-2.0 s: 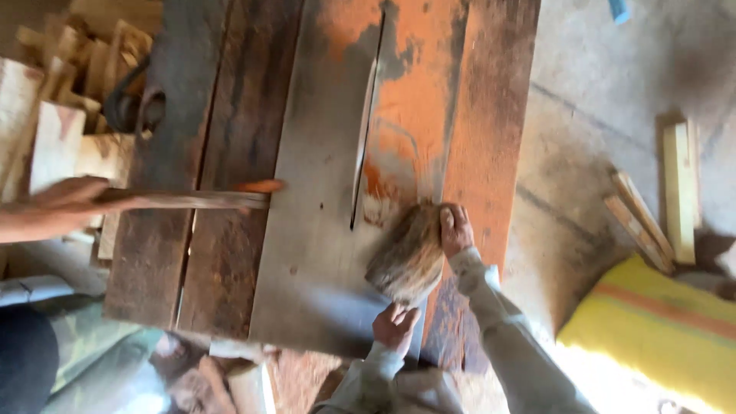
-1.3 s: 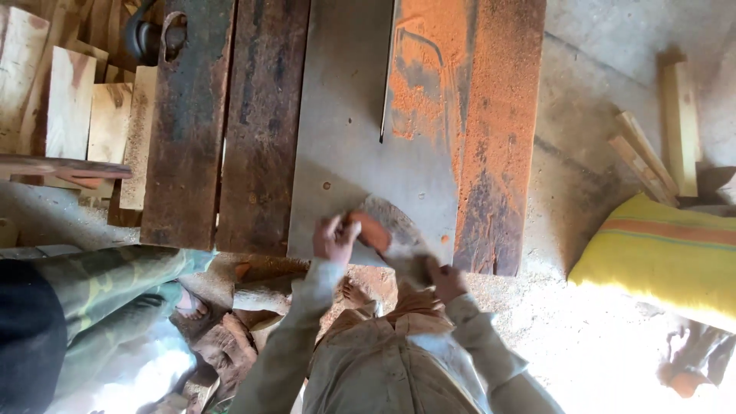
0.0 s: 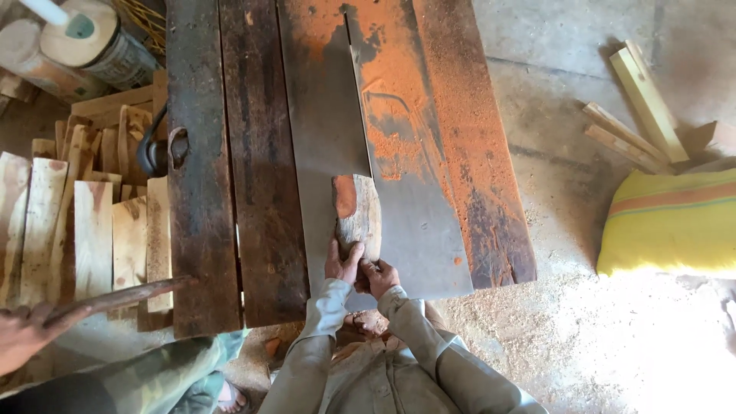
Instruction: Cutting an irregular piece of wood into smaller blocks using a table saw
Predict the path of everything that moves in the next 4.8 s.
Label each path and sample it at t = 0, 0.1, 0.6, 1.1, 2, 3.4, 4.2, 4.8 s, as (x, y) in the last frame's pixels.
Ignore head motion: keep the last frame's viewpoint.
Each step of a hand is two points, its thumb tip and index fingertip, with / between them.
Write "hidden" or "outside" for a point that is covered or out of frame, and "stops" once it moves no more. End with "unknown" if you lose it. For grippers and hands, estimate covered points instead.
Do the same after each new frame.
irregular log chunk with reddish cut faces: (357, 216) (356, 214) (356, 211) (357, 208) (355, 204) (355, 198) (354, 193) (353, 190)
left hand: (365, 236)/(335, 228) (365, 235)/(335, 226) (366, 234)/(338, 223) (364, 230)/(336, 222) (365, 228)/(338, 218) (365, 223)/(337, 213) (364, 218)/(337, 208) (364, 215)/(336, 204)
right hand: (362, 259)/(362, 264) (361, 257)/(363, 262) (364, 253)/(365, 258) (363, 250)/(365, 254) (359, 249)/(366, 248) (363, 242)/(370, 240) (362, 239)/(370, 237) (362, 235)/(370, 234)

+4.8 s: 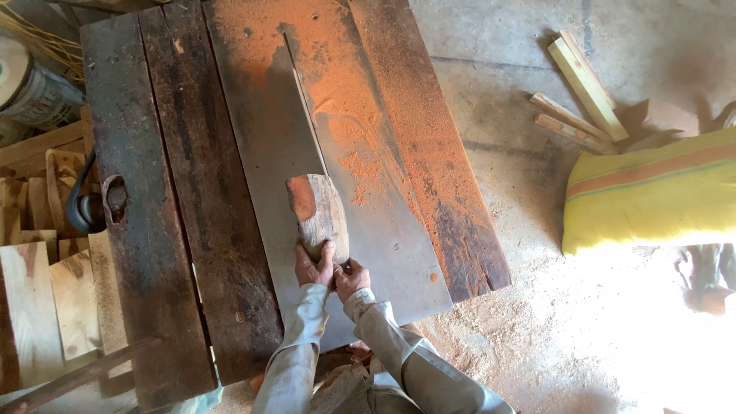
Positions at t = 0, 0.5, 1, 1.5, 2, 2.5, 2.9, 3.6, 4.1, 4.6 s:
irregular log chunk with reddish cut faces: (319, 216) (317, 214) (314, 211) (312, 207) (312, 205) (311, 201) (310, 198) (308, 195) (307, 192) (306, 188)
left hand: (332, 242)/(302, 233) (332, 239)/(301, 231) (329, 234)/(299, 228) (329, 231)/(298, 224) (328, 228)/(297, 222) (325, 225)/(297, 218) (323, 221)/(297, 215) (322, 216)/(295, 210) (320, 213)/(293, 208) (319, 207)/(293, 203)
right hand: (334, 261)/(342, 257) (329, 260)/(337, 262) (323, 255)/(324, 269) (321, 251)/(321, 267) (321, 247)/(320, 262) (322, 243)/(321, 259) (320, 242)/(321, 257) (320, 239)/(321, 253) (320, 235)/(320, 249) (318, 230)/(317, 245)

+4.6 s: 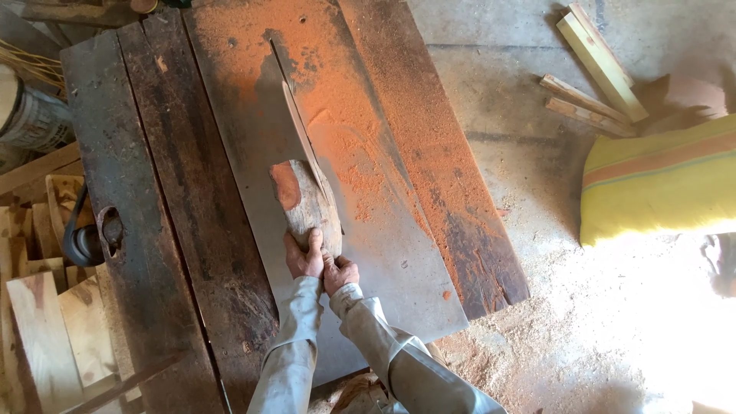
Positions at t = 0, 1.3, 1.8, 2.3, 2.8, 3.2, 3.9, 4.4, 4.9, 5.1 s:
irregular log chunk with reddish cut faces: (306, 205) (300, 194) (304, 205) (368, 342) (367, 350) (369, 353) (390, 354) (413, 328) (399, 313) (419, 307)
left hand: (320, 226)/(293, 222) (312, 212)/(283, 211) (315, 230)/(288, 225) (389, 379)/(369, 370) outside outside (404, 394)/(397, 373) (418, 388)/(377, 371) (392, 364)/(353, 341) (424, 374)/(387, 349)
right hand: (322, 247)/(322, 262) (323, 262)/(316, 266) (384, 324)/(377, 321) (408, 335)/(406, 326) (388, 189)/(392, 187) (353, 182)/(365, 172) (596, 314)/(589, 296) (444, 310)/(444, 272) (442, 315)/(446, 289) (447, 298)/(454, 280)

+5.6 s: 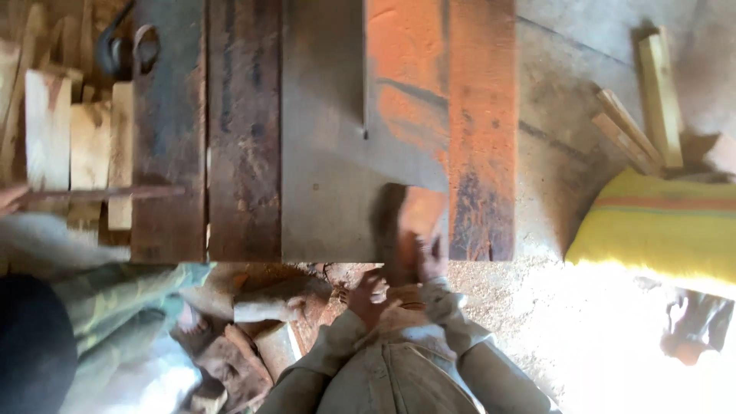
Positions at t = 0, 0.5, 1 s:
irregular log chunk with reddish cut faces: (411, 230) (458, 229) (387, 219)
left hand: (401, 299)/(388, 272) (437, 326)/(445, 281) (374, 274)/(341, 231)
right hand: (421, 241)/(441, 230) (490, 238)/(468, 224) (393, 246)/(397, 244)

